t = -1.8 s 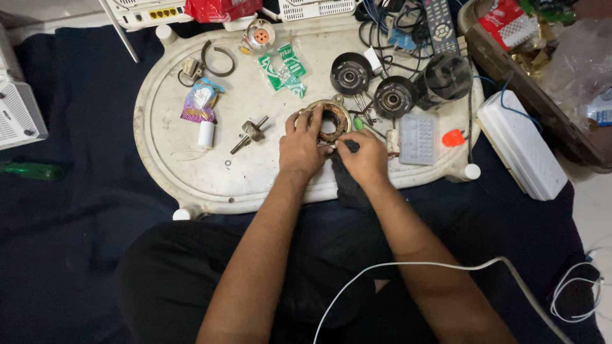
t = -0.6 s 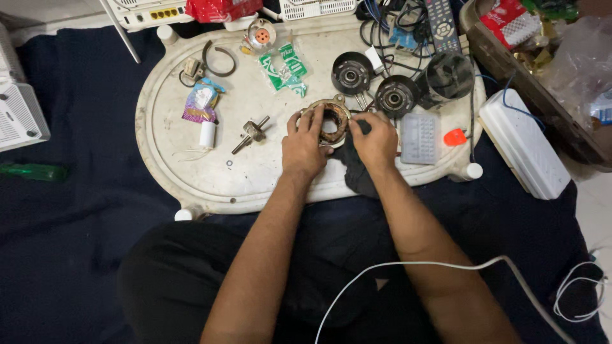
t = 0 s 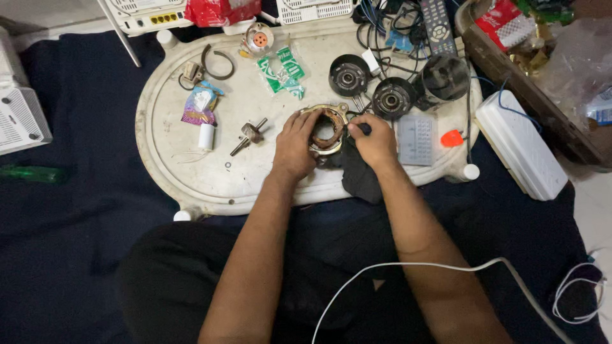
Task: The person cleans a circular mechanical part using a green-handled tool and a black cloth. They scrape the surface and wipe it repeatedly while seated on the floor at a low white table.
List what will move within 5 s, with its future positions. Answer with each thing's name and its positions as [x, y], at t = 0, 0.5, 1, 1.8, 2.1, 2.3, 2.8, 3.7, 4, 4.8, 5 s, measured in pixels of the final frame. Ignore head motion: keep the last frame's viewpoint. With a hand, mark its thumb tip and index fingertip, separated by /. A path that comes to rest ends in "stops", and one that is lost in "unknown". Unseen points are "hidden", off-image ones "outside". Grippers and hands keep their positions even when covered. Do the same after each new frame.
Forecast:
left hand: [313, 155]/[319, 108] [331, 158]/[314, 112] [329, 159]/[315, 112] [329, 159]/[319, 113] [330, 153]/[318, 111] [332, 158]/[318, 112] [332, 161]/[318, 112] [330, 155]/[320, 111] stops
right hand: [350, 128]/[354, 124] [335, 142]/[339, 136] [337, 128]/[342, 121] [338, 130]/[340, 119] [341, 145]/[339, 137] [340, 151]/[339, 143] [339, 130]/[341, 121] [336, 122]/[350, 109] [340, 133]/[359, 125] [333, 118]/[351, 123] [338, 128]/[350, 133]

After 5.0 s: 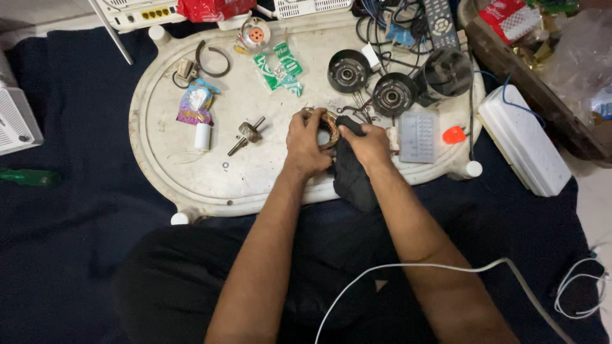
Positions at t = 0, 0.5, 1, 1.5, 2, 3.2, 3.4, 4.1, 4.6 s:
black cloth: [352, 170] [350, 162] [338, 171] [350, 167] [366, 156] [351, 160] [354, 165] [358, 171] [359, 171]
left hand: [332, 155]/[324, 111] [330, 152]/[325, 110] [327, 147]/[323, 111] [331, 151]/[323, 109] [332, 154]/[323, 110] [333, 154]/[319, 106] [332, 154]/[319, 107] [333, 144]/[311, 105] [307, 130]/[296, 127]
right hand: [339, 127]/[352, 132] [333, 114]/[354, 122] [340, 128]/[351, 140] [337, 124]/[359, 129] [379, 105]/[393, 106] [345, 128]/[344, 120] [354, 128]/[359, 118] [354, 134]/[354, 131] [354, 131]/[356, 131]

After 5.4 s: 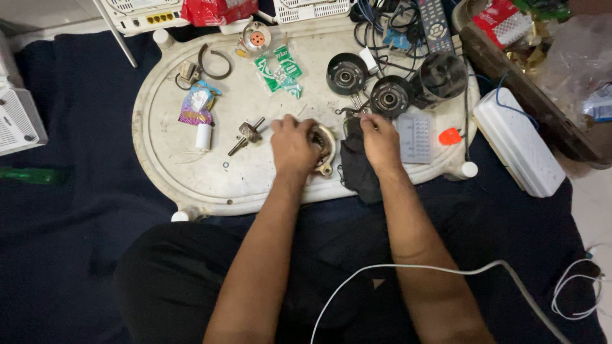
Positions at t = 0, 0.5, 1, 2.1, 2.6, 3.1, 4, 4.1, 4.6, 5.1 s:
round metal motor stator with copper windings: [315, 144] [316, 133] [317, 132] [315, 133] [316, 133] [316, 132] [317, 131] [317, 130] [315, 129] [313, 138]
black cloth: [358, 167] [353, 168] [348, 172] [345, 165] [341, 175] [344, 169] [344, 166] [345, 167] [338, 182] [351, 165]
left hand: [310, 142]/[313, 124] [309, 131]/[297, 128] [335, 140]/[320, 111] [332, 143]/[319, 113] [331, 140]/[318, 113] [330, 146]/[317, 111] [331, 141]/[316, 110] [332, 141]/[316, 109] [328, 137]/[312, 107] [310, 160]/[305, 112]
right hand: [363, 121]/[360, 116] [345, 128]/[344, 124] [337, 131]/[349, 135] [330, 121]/[347, 125] [334, 130]/[348, 139] [332, 128]/[347, 135] [335, 121]/[350, 130] [335, 121]/[350, 130] [331, 147]/[343, 153] [346, 136]/[351, 126]

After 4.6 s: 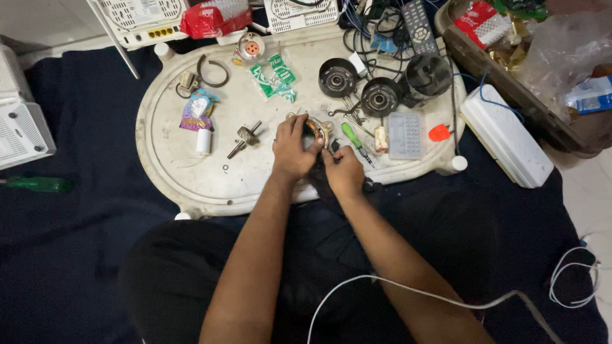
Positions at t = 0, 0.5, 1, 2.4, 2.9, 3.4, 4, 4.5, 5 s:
black cloth: [333, 185] [344, 169] [344, 177] [358, 185] [360, 180] [359, 180] [359, 181] [362, 189] [365, 190]
left hand: [321, 143]/[305, 115] [305, 166]/[299, 121] [312, 177]/[295, 123] [320, 163]/[310, 122] [316, 160]/[310, 125] [317, 161]/[309, 126] stops
right hand: [324, 152]/[337, 158] [338, 142]/[343, 132] [325, 146]/[339, 137] [332, 161]/[327, 148] [334, 171]/[325, 146] [329, 164]/[322, 139] [329, 166]/[324, 137] [320, 187]/[324, 159] [324, 190]/[324, 164]

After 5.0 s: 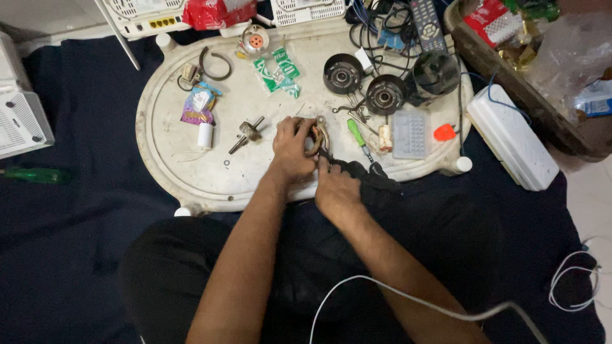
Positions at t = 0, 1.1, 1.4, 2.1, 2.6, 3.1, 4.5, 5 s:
black cloth: [367, 186] [357, 184] [351, 177] [362, 182] [364, 178] [356, 181] [369, 178] [364, 179]
left hand: [317, 159]/[314, 120] [321, 159]/[301, 112] [318, 154]/[301, 115] [320, 153]/[306, 116] [321, 151]/[306, 115] [321, 153]/[307, 116] [324, 156]/[300, 112] [325, 162]/[307, 110]
right hand: [326, 186]/[326, 158] [337, 168]/[330, 137] [343, 153]/[340, 122] [337, 159]/[326, 134] [340, 168]/[331, 142] [338, 166]/[328, 135] [332, 158]/[332, 130] [340, 148]/[342, 128]

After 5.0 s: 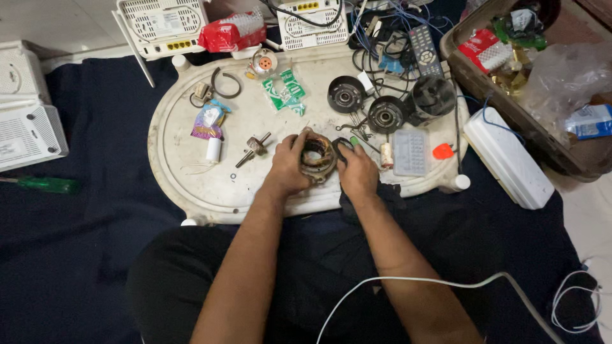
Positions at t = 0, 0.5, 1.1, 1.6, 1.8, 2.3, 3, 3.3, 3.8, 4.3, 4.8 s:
round metal motor stator with copper windings: [316, 156] [319, 145] [316, 146] [318, 146] [318, 145] [322, 146] [323, 147] [327, 149] [316, 146] stops
left hand: [325, 176]/[308, 128] [319, 143]/[300, 133] [319, 154]/[295, 130] [321, 154]/[300, 127] [321, 156]/[300, 124] [322, 167]/[310, 126] [323, 168]/[313, 125] [326, 169]/[316, 128] [315, 155]/[295, 122] [322, 160]/[306, 122] [320, 162]/[307, 122]
right hand: [339, 164]/[341, 145] [339, 152]/[348, 140] [337, 151]/[345, 137] [337, 165]/[329, 146] [336, 167]/[330, 149] [343, 167]/[332, 155] [338, 170]/[328, 156] [345, 173]/[336, 162] [336, 168]/[345, 138] [338, 182]/[335, 153] [343, 166]/[334, 145]

